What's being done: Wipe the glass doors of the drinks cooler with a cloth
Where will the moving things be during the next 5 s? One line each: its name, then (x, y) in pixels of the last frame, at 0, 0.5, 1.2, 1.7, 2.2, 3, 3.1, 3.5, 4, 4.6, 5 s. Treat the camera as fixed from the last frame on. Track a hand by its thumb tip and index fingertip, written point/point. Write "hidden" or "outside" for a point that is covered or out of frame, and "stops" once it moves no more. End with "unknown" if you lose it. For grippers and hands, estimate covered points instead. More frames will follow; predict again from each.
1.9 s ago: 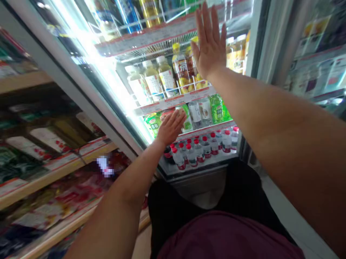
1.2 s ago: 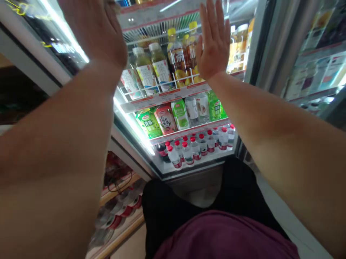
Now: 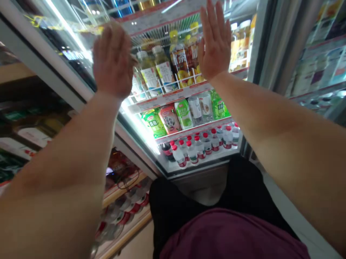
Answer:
small beige cloth: (118, 37) (107, 67) (160, 141) (122, 71) (182, 125) outside outside (174, 86) (180, 104) (183, 123) (174, 105)
left hand: (130, 64)/(124, 38) (120, 83)/(107, 63) (164, 147)/(170, 138) (137, 84)/(123, 65) (183, 133)/(190, 123) (102, 9)/outside (111, 12)/outside (178, 99)/(185, 84) (181, 113)/(189, 104) (186, 130)/(191, 120) (184, 114)/(181, 100)
right hand: (205, 42)/(202, 9) (205, 44)/(201, 12) (203, 46)/(199, 10) (204, 45)/(199, 10) (203, 43)/(202, 11) (203, 45)/(199, 12) (203, 45)/(200, 12) (202, 45)/(200, 11) (201, 66)/(203, 42) (205, 87)/(204, 67) (206, 87)/(205, 67)

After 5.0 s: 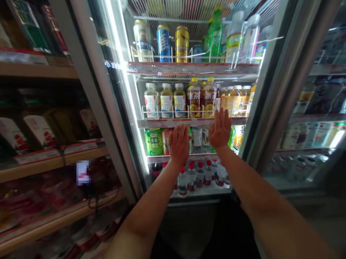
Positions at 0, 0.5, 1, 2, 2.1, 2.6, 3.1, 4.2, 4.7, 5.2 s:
small beige cloth: (181, 131) (185, 125) (188, 129) (182, 134) (180, 129) (179, 126) (180, 113) (196, 140) (196, 149) (192, 153)
left hand: (188, 141)/(189, 129) (191, 137)/(192, 124) (191, 142)/(196, 131) (184, 146)/(189, 135) (184, 144)/(188, 132) (185, 141)/(187, 127) (188, 129)/(190, 115) (193, 144)/(204, 137) (192, 154)/(202, 148) (189, 161)/(198, 154)
right hand: (213, 124)/(215, 109) (213, 124)/(215, 110) (213, 125)/(215, 110) (213, 125)/(216, 111) (213, 125)/(216, 111) (213, 125)/(216, 111) (208, 129)/(215, 116) (207, 134)/(211, 121) stops

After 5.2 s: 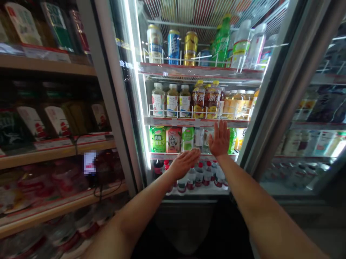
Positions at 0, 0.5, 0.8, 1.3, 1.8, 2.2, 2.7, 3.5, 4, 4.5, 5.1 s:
small beige cloth: (194, 153) (190, 149) (188, 123) (193, 117) (198, 102) (201, 114) (199, 125) (198, 138) (190, 145) (186, 139) (187, 132)
left hand: (190, 160)/(199, 153) (188, 154)/(197, 146) (190, 138)/(195, 126) (193, 133)/(200, 121) (199, 120)/(206, 105) (199, 129)/(208, 117) (199, 135)/(202, 120) (174, 136)/(174, 124) (174, 137)/(175, 125) (174, 137)/(174, 125) (171, 137)/(174, 125)
right hand: (209, 136)/(215, 123) (210, 135)/(215, 123) (209, 135)/(215, 123) (209, 135)/(215, 123) (209, 135)/(215, 123) (209, 135)/(215, 123) (198, 144)/(197, 128) (198, 150)/(190, 140) (190, 155)/(182, 147) (188, 147)/(180, 138) (187, 138)/(179, 128)

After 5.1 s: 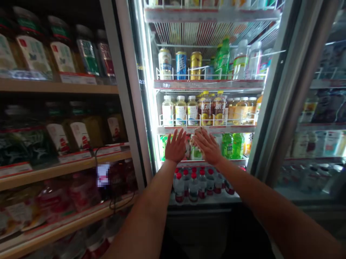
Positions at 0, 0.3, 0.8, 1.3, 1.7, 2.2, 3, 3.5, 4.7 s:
small beige cloth: (199, 137) (197, 122) (195, 125) (196, 124) (200, 140) (189, 167) (195, 149) (197, 137) (199, 126)
right hand: (200, 143)/(192, 134) (197, 134)/(191, 123) (195, 137)/(188, 126) (196, 135)/(190, 123) (200, 150)/(193, 140) (195, 175)/(184, 172) (199, 158)/(190, 151) (198, 144)/(190, 135) (198, 135)/(193, 122)

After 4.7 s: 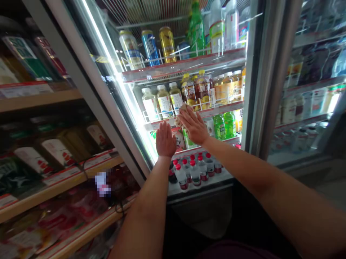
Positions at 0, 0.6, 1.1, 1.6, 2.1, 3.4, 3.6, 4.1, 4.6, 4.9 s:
small beige cloth: (184, 115) (186, 116) (187, 147) (182, 164) (183, 119) (179, 112) (177, 120) (179, 114) (184, 107) (190, 135)
right hand: (185, 125)/(176, 112) (187, 128)/(178, 117) (194, 158)/(182, 155) (189, 170)/(179, 171) (189, 127)/(176, 121) (178, 127)/(171, 114) (180, 129)/(171, 119) (182, 126)/(172, 115) (183, 121)/(177, 107) (193, 141)/(183, 136)

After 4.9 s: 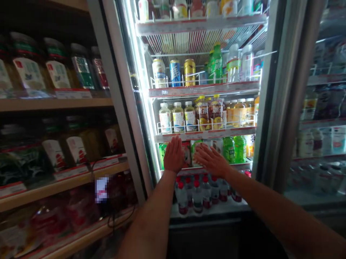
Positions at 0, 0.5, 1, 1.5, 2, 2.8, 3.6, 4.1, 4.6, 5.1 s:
small beige cloth: (200, 153) (201, 160) (192, 177) (193, 164) (196, 144) (197, 130) (195, 164) (189, 172) (190, 137) (192, 143)
left hand: (183, 150)/(180, 139) (183, 150)/(181, 138) (184, 150)/(182, 138) (184, 150)/(182, 138) (184, 150)/(182, 138) (184, 150)/(182, 138) (183, 150)/(181, 137) (183, 149)/(181, 137) (200, 153)/(194, 137) (201, 152)/(199, 142)
right hand: (201, 159)/(193, 152) (207, 164)/(195, 159) (200, 181)/(187, 182) (201, 173)/(188, 170) (200, 150)/(190, 142) (197, 141)/(190, 127) (204, 174)/(190, 169) (197, 179)/(185, 179) (194, 143)/(188, 130) (212, 135)/(211, 122)

